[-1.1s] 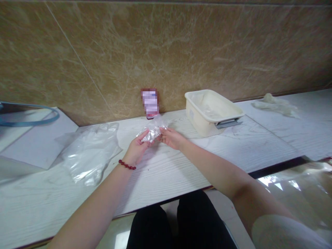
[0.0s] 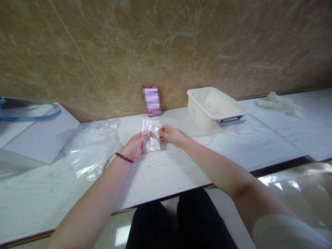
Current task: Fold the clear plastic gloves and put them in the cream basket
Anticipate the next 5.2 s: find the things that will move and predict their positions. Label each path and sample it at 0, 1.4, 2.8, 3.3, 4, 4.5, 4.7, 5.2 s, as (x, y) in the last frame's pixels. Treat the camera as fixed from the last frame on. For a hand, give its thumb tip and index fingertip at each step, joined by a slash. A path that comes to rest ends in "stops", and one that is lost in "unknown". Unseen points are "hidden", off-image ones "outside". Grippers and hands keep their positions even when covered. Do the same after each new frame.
clear plastic glove: (151, 135) (153, 142) (156, 140) (157, 138) (215, 92) hidden hidden hidden
left hand: (153, 135)/(153, 132) (157, 139)/(157, 135) (156, 143)/(153, 137) (154, 145)/(154, 135) (151, 137)/(153, 130) (151, 139)/(154, 132) (150, 140)/(154, 133) (147, 153)/(150, 149)
right hand: (157, 132)/(158, 131) (154, 139)/(158, 138) (159, 135)/(161, 133) (161, 136)/(160, 129) (220, 90)/(222, 90) unknown

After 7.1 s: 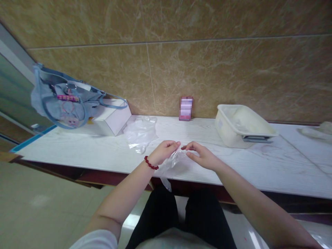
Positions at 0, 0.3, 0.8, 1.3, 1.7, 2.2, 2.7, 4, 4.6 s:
clear plastic glove: (169, 165) (179, 154) (187, 140) (188, 140) (188, 139) (185, 141) (185, 138) (187, 136) (187, 142)
left hand: (181, 143)/(176, 153) (180, 127)/(182, 135) (185, 134)/(182, 129) (181, 130)/(178, 124) (181, 136)/(179, 130) (179, 136)/(178, 134) (181, 133)/(183, 127) (178, 146)/(179, 145) (174, 155)/(176, 154)
right hand: (187, 154)/(186, 152) (186, 145)/(186, 147) (189, 130)/(191, 133) (201, 124)/(202, 127) (201, 129)/(204, 126) (201, 132)/(202, 133) (197, 130)/(197, 132) (198, 146)/(196, 145) (202, 158)/(196, 155)

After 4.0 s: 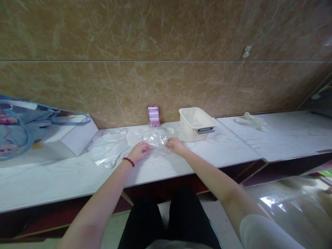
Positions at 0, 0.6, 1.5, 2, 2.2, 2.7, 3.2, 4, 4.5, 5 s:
clear plastic glove: (157, 140) (156, 145) (158, 142) (157, 143) (157, 143) (151, 145) (146, 144) stops
left hand: (149, 150)/(150, 150) (146, 160)/(148, 159) (160, 136)/(161, 135) (158, 145)/(158, 142) (158, 144)/(158, 141) (134, 137)/(134, 135) (136, 139)/(135, 139) (136, 135)/(134, 134) (140, 143)/(137, 137) (137, 141)/(137, 138)
right hand: (167, 147)/(165, 147) (171, 156)/(165, 154) (166, 142)/(166, 138) (165, 153)/(164, 147) (166, 153)/(164, 148) (162, 146)/(161, 143) (152, 145)/(149, 144) (152, 145)/(149, 143) (150, 147)/(147, 146) (145, 151)/(142, 146)

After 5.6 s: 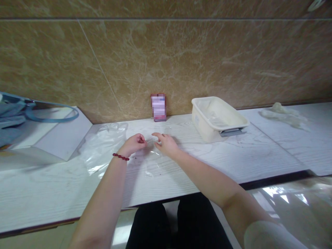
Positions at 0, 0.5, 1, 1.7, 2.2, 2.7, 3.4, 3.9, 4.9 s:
clear plastic glove: (151, 149) (152, 150) (154, 149) (154, 149) (160, 149) (160, 149) (159, 135) stops
left hand: (148, 144)/(145, 142) (143, 144)/(145, 141) (146, 147)/(146, 141) (145, 152)/(145, 141) (141, 151)/(143, 145) (149, 172)/(151, 171) (148, 136)/(143, 131) (148, 135)/(150, 133) (149, 136)/(147, 134)
right hand: (156, 143)/(153, 135) (160, 143)/(156, 141) (160, 146)/(155, 143) (163, 144)/(159, 141) (178, 135)/(172, 131) (186, 177)/(180, 161) (170, 131)/(170, 132) (167, 129)/(169, 131) (170, 134)/(171, 133)

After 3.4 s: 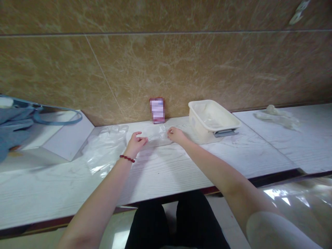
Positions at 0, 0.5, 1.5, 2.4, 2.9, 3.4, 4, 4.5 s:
clear plastic glove: (157, 136) (157, 135) (158, 137) (159, 137) (157, 135) (161, 135) (162, 135) (159, 143)
left hand: (148, 137)/(143, 132) (147, 136)/(149, 135) (148, 138)/(147, 135) (158, 141)/(155, 135) (146, 140)/(141, 135) (159, 149)/(161, 143) (159, 144)/(162, 138) (151, 136)/(156, 133)
right hand: (168, 133)/(168, 133) (166, 131)/(167, 133) (168, 135)/(169, 135) (161, 139)/(166, 131) (167, 139)/(169, 132) (169, 144)/(168, 145) (167, 138)/(166, 137) (164, 137)/(162, 137)

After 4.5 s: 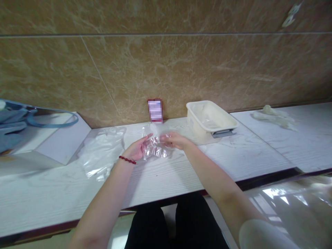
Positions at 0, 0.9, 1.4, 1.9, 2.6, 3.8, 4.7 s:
clear plastic glove: (157, 145) (156, 145) (157, 135) (155, 134) (157, 139) (155, 144) (157, 146)
left hand: (149, 137)/(154, 134) (143, 140)/(145, 138) (149, 140)/(148, 135) (150, 139)/(147, 135) (148, 138)/(150, 134) (154, 139)/(158, 139) (153, 141)/(150, 142)
right hand: (162, 138)/(160, 138) (167, 140)/(167, 138) (173, 125)/(164, 129) (160, 134)/(160, 137) (163, 132)/(161, 133) (157, 144)/(159, 144) (162, 136)/(163, 139)

